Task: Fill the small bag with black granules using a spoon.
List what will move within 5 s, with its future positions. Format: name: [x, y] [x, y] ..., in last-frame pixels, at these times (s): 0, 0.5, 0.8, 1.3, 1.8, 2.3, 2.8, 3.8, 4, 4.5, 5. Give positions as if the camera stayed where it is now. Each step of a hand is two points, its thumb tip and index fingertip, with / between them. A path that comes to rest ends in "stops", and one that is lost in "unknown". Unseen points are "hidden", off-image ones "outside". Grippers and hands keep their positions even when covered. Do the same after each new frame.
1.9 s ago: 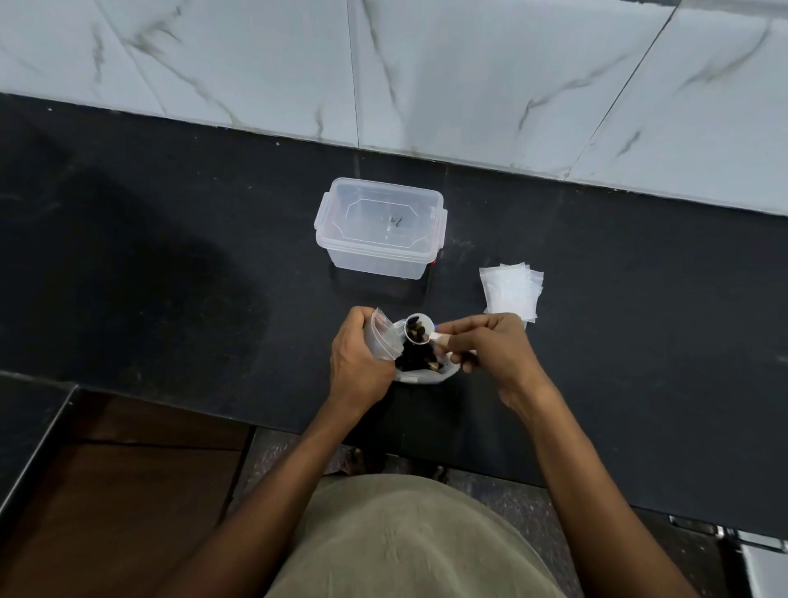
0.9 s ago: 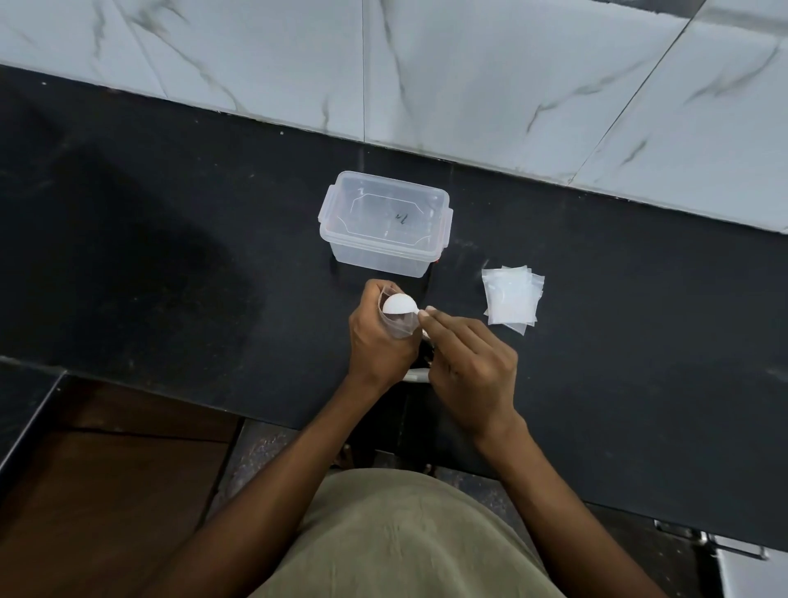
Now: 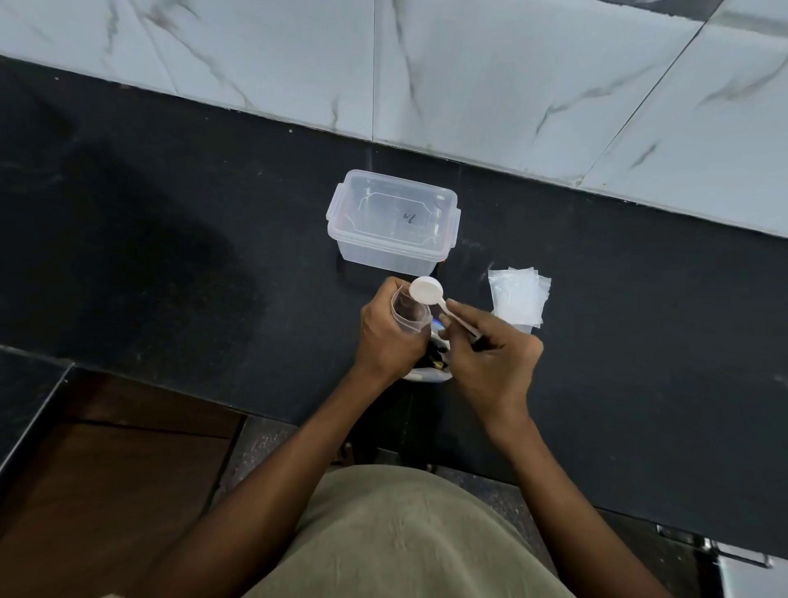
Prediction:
white plastic measuring spoon: [436, 300] [453, 351] [447, 351] [451, 353] [443, 354] [442, 345] [416, 332] [403, 328] [425, 319] [433, 359] [468, 380]
small clear zip bag: [409, 313] [372, 326] [386, 378] [400, 369] [394, 376] [376, 338] [399, 334] [399, 327] [393, 321] [368, 313] [401, 338]
left hand: [431, 316]/[414, 304] [378, 334]/[376, 328] [407, 354]/[389, 341] [417, 361]/[409, 342] [405, 368]/[394, 344] [393, 343]/[375, 326] [414, 331]/[398, 319] [428, 323]/[405, 305] [419, 324]/[397, 305] [400, 316]/[375, 294] [421, 307]/[393, 303]
right hand: [455, 316]/[455, 299] [469, 371]/[461, 357] [465, 379]/[466, 383] [466, 375]/[455, 371] [464, 370]/[449, 369] [458, 359]/[454, 350] [436, 337]/[423, 322] [445, 329]/[429, 324] [440, 323]/[443, 310] [452, 368]/[451, 371] [411, 344]/[417, 315]

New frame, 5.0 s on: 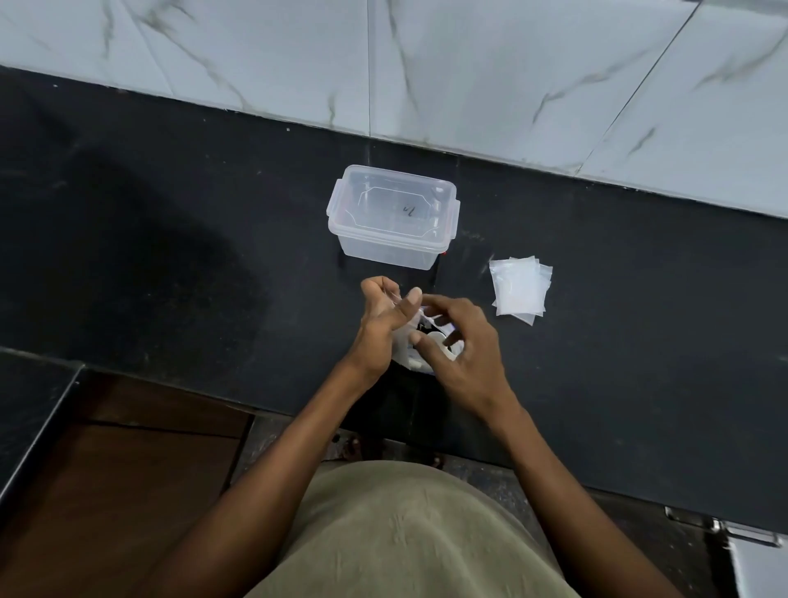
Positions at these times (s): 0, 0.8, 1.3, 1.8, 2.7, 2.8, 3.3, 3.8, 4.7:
small clear zip bag: [404, 328] [432, 310] [425, 318] [426, 318] [405, 328] [402, 326] [351, 312] [295, 294] [282, 288]
left hand: [423, 297]/[396, 295] [405, 313]/[412, 312] [417, 304]/[417, 287] [417, 302]/[422, 301] [401, 308]/[407, 308] [394, 300]/[403, 304] [323, 289]/[332, 289] [267, 266]/[271, 274] [279, 310]/[282, 302]
right hand: [414, 333]/[419, 305] [456, 311]/[455, 310] [439, 324]/[437, 320] [436, 318]/[441, 309] [412, 316]/[418, 318] [404, 307]/[413, 310] [368, 306]/[378, 312] [319, 278]/[326, 287] [295, 311]/[294, 306]

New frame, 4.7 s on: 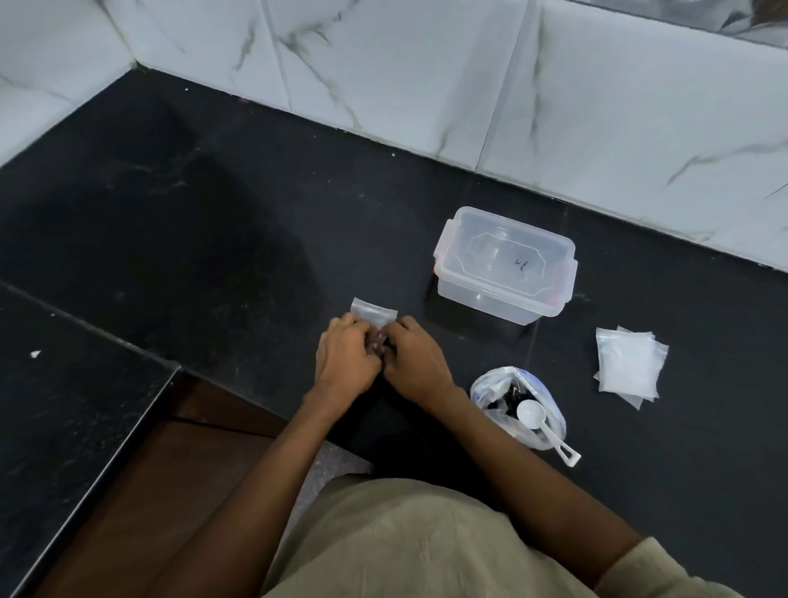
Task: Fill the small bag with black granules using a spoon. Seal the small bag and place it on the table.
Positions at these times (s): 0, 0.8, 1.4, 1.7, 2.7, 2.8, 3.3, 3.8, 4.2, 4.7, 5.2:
white plastic measuring spoon: [543, 427] [543, 427] [543, 427] [543, 427] [543, 427] [543, 427] [543, 427] [543, 427] [537, 413] [545, 409] [551, 416]
small clear zip bag: [628, 363] [639, 363] [635, 364] [633, 370] [542, 344] [542, 346] [553, 340] [538, 349] [493, 347] [495, 372] [515, 370]
open plastic pouch of black granules: [517, 407] [517, 407] [517, 407] [517, 407] [517, 407] [517, 407] [517, 407] [517, 407] [517, 407] [528, 411] [547, 418]
left hand: [369, 346]/[372, 337] [609, 392]/[614, 370] [611, 374]/[605, 346] [607, 372]/[612, 360] [556, 370]/[539, 323] [555, 378]/[534, 319] [551, 358]/[549, 308] [542, 358]/[535, 330] [490, 359]/[478, 349] [508, 394]/[492, 372] [526, 403]/[524, 392]
right hand: [385, 350]/[384, 344] [638, 393]/[648, 365] [619, 388]/[638, 370] [630, 384]/[661, 370] [549, 354]/[552, 353] [552, 350]/[553, 351] [551, 350]/[553, 342] [537, 356]/[530, 339] [558, 410]/[564, 399] [575, 438]/[573, 444] [573, 442]/[581, 449]

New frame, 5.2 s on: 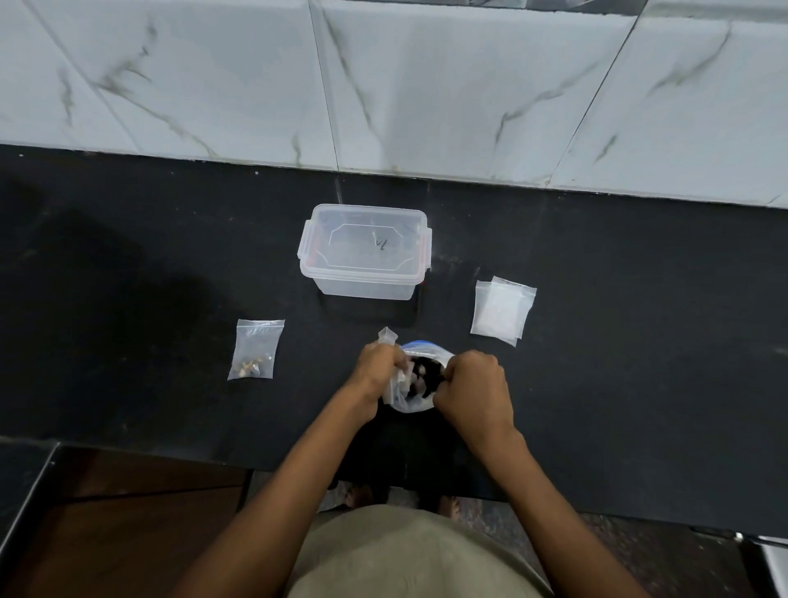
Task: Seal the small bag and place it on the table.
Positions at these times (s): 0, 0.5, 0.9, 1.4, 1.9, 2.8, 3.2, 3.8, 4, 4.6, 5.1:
white plastic measuring spoon: [441, 375] [447, 379] [439, 385] [426, 387] [425, 399] [403, 342] [395, 336] [400, 312] [417, 301] [437, 394] [435, 394]
small clear zip bag: [387, 342] [387, 346] [380, 352] [383, 358] [361, 348] [396, 353] [388, 343] [395, 320] [395, 316] [357, 376] [385, 415]
open plastic pouch of black granules: [417, 376] [422, 378] [417, 384] [416, 391] [411, 403] [411, 403] [411, 403] [411, 403] [411, 403] [411, 403] [410, 391]
left hand: [406, 369]/[408, 360] [407, 371]/[411, 360] [400, 370]/[402, 359] [399, 375]/[395, 360] [387, 353]/[368, 339] [412, 350]/[397, 332] [417, 341]/[389, 326] [427, 316]/[399, 304] [427, 316]/[405, 301] [370, 370]/[354, 368] [400, 406]/[396, 381]
right hand: [457, 391]/[463, 395] [458, 388]/[451, 390] [450, 390]/[451, 393] [445, 398]/[442, 398] [441, 404]/[443, 404] [419, 353]/[418, 349] [429, 355]/[414, 341] [446, 326]/[433, 339] [449, 321]/[453, 318] [465, 420]/[449, 412] [447, 417]/[438, 408]

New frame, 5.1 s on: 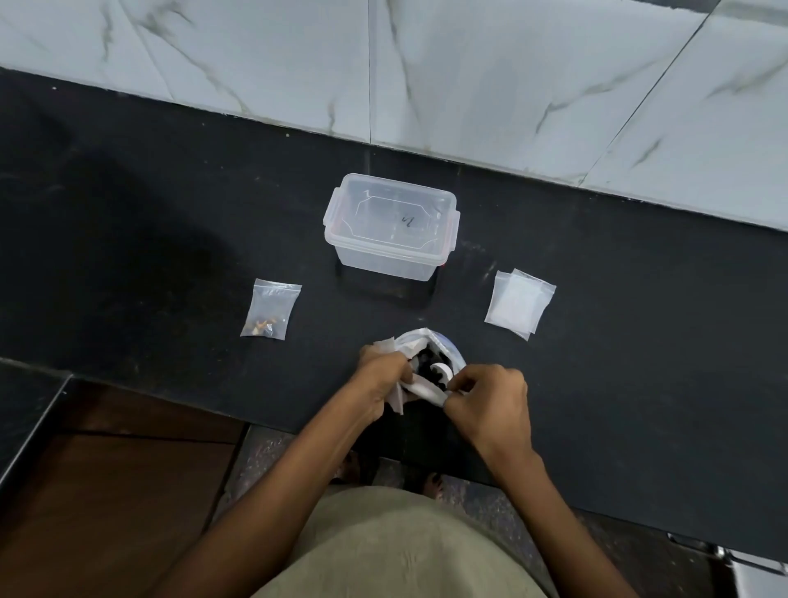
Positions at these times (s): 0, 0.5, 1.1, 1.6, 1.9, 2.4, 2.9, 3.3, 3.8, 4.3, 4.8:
white plastic measuring spoon: [445, 375] [446, 379] [448, 369] [439, 332] [419, 330] [415, 323] [441, 350] [434, 368] [449, 362] stops
small clear zip bag: [393, 390] [391, 384] [386, 349] [403, 340] [410, 343] [407, 335] [377, 322] [392, 314] [429, 338] [445, 320] [446, 320]
left hand: [408, 383]/[407, 358] [413, 373]/[401, 347] [400, 369]/[390, 344] [428, 349]/[403, 326] [431, 341]/[405, 319] [430, 334]/[403, 314] [402, 324]/[373, 307] [435, 318]/[389, 299] [425, 296]/[423, 307] [418, 331]/[419, 323] [423, 318]/[428, 301]
right hand: [454, 398]/[446, 388] [477, 389]/[466, 387] [481, 388]/[474, 379] [469, 355]/[472, 345] [449, 351]/[440, 344] [451, 350]/[442, 358] [472, 369]/[468, 361] [461, 396]/[457, 397] [446, 323]/[442, 325] [471, 312]/[469, 314] [467, 318]/[464, 322]

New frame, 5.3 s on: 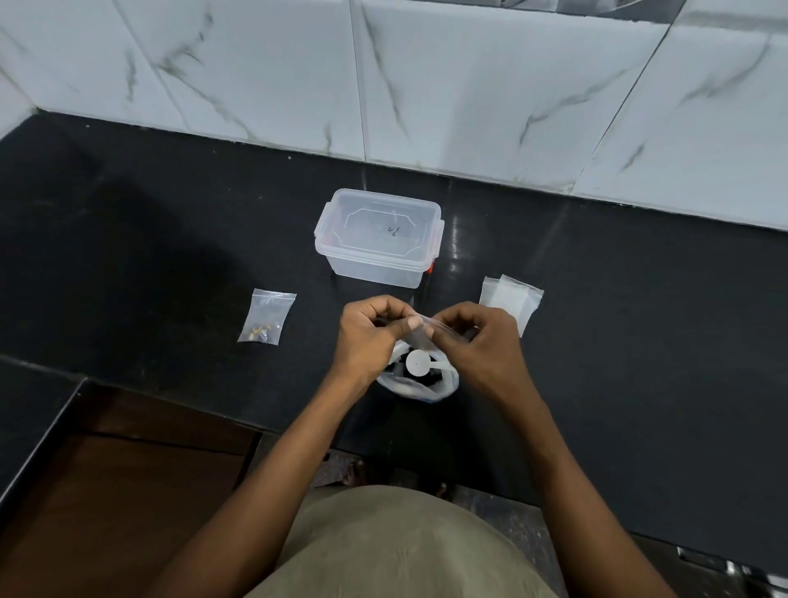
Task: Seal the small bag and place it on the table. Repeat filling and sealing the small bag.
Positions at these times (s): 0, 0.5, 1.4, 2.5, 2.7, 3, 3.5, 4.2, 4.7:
small clear zip bag: [425, 332] [416, 351] [316, 328] [288, 325] [270, 332] stops
small clear zip bag: [516, 301] [516, 301] [516, 301] [516, 301] [516, 301] [516, 291] [505, 305] [502, 303] [481, 298]
left hand: [413, 325]/[414, 322] [412, 340]/[415, 336] [298, 308]/[297, 298] [274, 323]/[280, 313] [324, 319]/[331, 308] [424, 318]/[442, 298] [487, 323]/[486, 297] [491, 324]/[488, 305] [474, 316]/[482, 264]
right hand: [429, 328]/[431, 328] [426, 342]/[426, 343] [335, 325]/[331, 328] [306, 309]/[307, 300] [351, 306]/[348, 293] [473, 306]/[473, 289] [508, 322]/[531, 297] [487, 322]/[517, 280] [475, 308]/[477, 276]

